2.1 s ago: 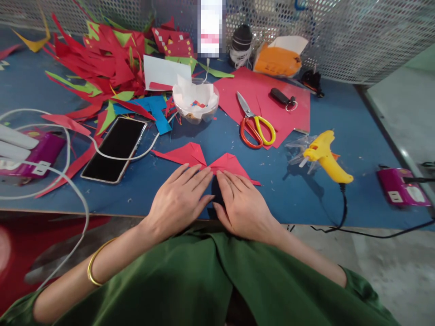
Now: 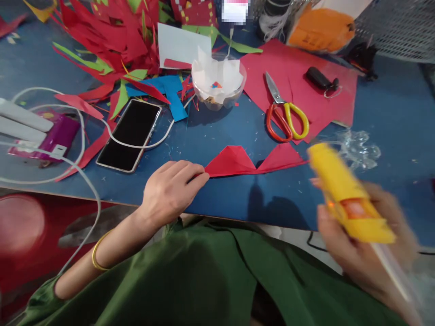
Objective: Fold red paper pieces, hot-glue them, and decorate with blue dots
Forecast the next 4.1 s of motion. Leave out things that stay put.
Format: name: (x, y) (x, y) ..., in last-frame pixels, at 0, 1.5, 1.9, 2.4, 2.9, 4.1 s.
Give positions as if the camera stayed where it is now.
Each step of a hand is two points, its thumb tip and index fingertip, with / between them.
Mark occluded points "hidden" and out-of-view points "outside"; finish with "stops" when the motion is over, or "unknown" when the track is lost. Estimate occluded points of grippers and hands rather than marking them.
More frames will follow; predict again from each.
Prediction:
folded red paper piece: (257, 170) (250, 178) (249, 178) (249, 179) (249, 179) (250, 169)
yellow hot glue gun: (343, 192) (229, 195) (230, 196) (235, 196) (244, 195) (237, 195)
left hand: (202, 177)/(206, 180) (193, 190)/(201, 184) (192, 190)/(201, 184) (192, 189)/(201, 184) (193, 188)/(204, 178) (185, 184)/(208, 174)
right hand: (315, 208)/(334, 184) (233, 205)/(240, 207) (231, 205)/(239, 207) (234, 204)/(246, 210) (241, 205)/(248, 211) (232, 203)/(244, 207)

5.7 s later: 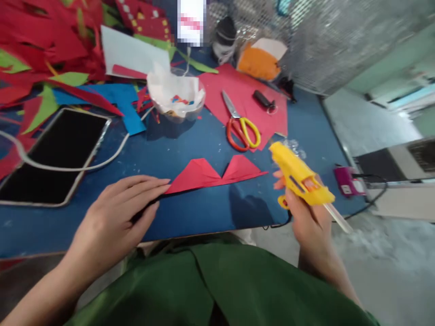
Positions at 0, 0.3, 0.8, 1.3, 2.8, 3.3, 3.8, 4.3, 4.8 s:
yellow hot glue gun: hidden (303, 151) (299, 154) (302, 161) stops
left hand: (158, 202)/(174, 187) (166, 201)/(170, 190) (168, 190)/(168, 194) (169, 186)/(167, 191) (195, 226)/(188, 196) (174, 216)/(172, 187) (191, 222)/(191, 193) (182, 186)/(181, 184) (151, 163)/(154, 158)

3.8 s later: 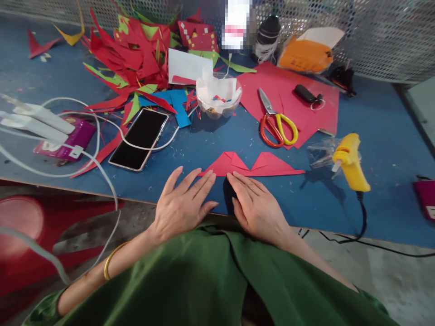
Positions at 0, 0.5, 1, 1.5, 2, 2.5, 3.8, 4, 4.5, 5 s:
left hand: (217, 200)/(219, 175) (213, 168)/(212, 168) (192, 146)/(193, 143) (228, 200)/(226, 177) (218, 197)/(218, 177) (215, 193)/(214, 176) unknown
right hand: (236, 198)/(227, 177) (236, 198)/(228, 177) (236, 197)/(228, 177) (236, 199)/(228, 177) (248, 196)/(243, 174) (260, 192)/(257, 171) (258, 191)/(254, 170) (258, 190)/(256, 170) (259, 191)/(256, 171) (265, 189)/(262, 171)

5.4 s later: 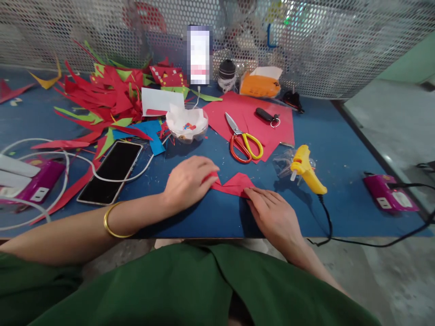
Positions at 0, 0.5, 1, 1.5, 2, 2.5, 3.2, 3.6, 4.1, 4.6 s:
folded red paper piece: (222, 187) (219, 194) (214, 204) (214, 205) (212, 205) (214, 194) (218, 179) (220, 187) (221, 184) (219, 187)
left hand: (215, 177)/(218, 172) (209, 179)/(203, 177) (207, 189)/(202, 188) (206, 191)/(199, 189) (204, 191)/(200, 190) (207, 179)/(202, 180) (225, 159)/(229, 158) (229, 167)/(235, 167) (228, 175)/(229, 176) (214, 210)/(221, 208)
right hand: (252, 201)/(244, 191) (250, 200)/(243, 193) (216, 176)/(211, 175) (232, 145)/(226, 135) (208, 176)/(209, 178) (234, 146)/(229, 126) (245, 193)/(240, 179) (249, 204)/(240, 193) (244, 209)/(238, 197) (238, 223)/(229, 220)

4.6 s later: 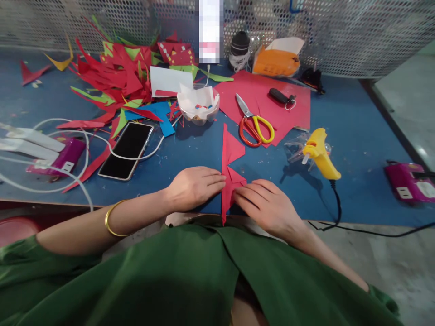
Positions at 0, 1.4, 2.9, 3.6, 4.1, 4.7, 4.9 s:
left hand: (221, 188)/(227, 187) (219, 185)/(216, 190) (221, 187)/(225, 185) (224, 211)/(227, 188) (223, 212)/(224, 188) (221, 203)/(217, 187) (220, 192)/(214, 179)
right hand: (243, 201)/(234, 198) (236, 186)/(238, 189) (235, 186)/(239, 189) (236, 207)/(227, 195) (242, 209)/(231, 196) (243, 201)/(230, 192) (247, 191)/(237, 186)

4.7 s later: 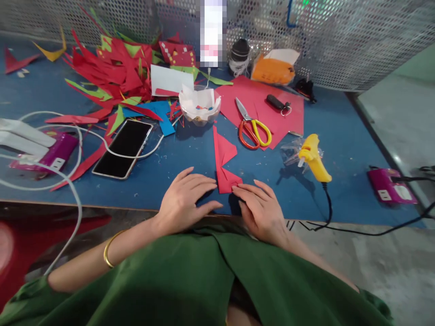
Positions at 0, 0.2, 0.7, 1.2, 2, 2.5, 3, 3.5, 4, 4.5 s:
folded red paper piece: (222, 168) (221, 168) (217, 168) (201, 170) (237, 157) (235, 162) stops
left hand: (222, 203)/(218, 187) (220, 192)/(214, 179) (195, 193)/(208, 197) (169, 180)/(172, 189) (230, 185)/(233, 182) (227, 186)/(228, 187) (224, 184)/(225, 186) (224, 180)/(221, 183) (223, 179)/(218, 183) (232, 186)/(237, 184)
right hand: (242, 201)/(231, 192) (247, 191)/(237, 186) (243, 160)/(235, 154) (224, 158)/(224, 160) (240, 175)/(243, 181) (242, 189)/(235, 187) (243, 185)/(242, 178) (241, 183)/(245, 172) (241, 183)/(246, 170) (245, 184)/(249, 164)

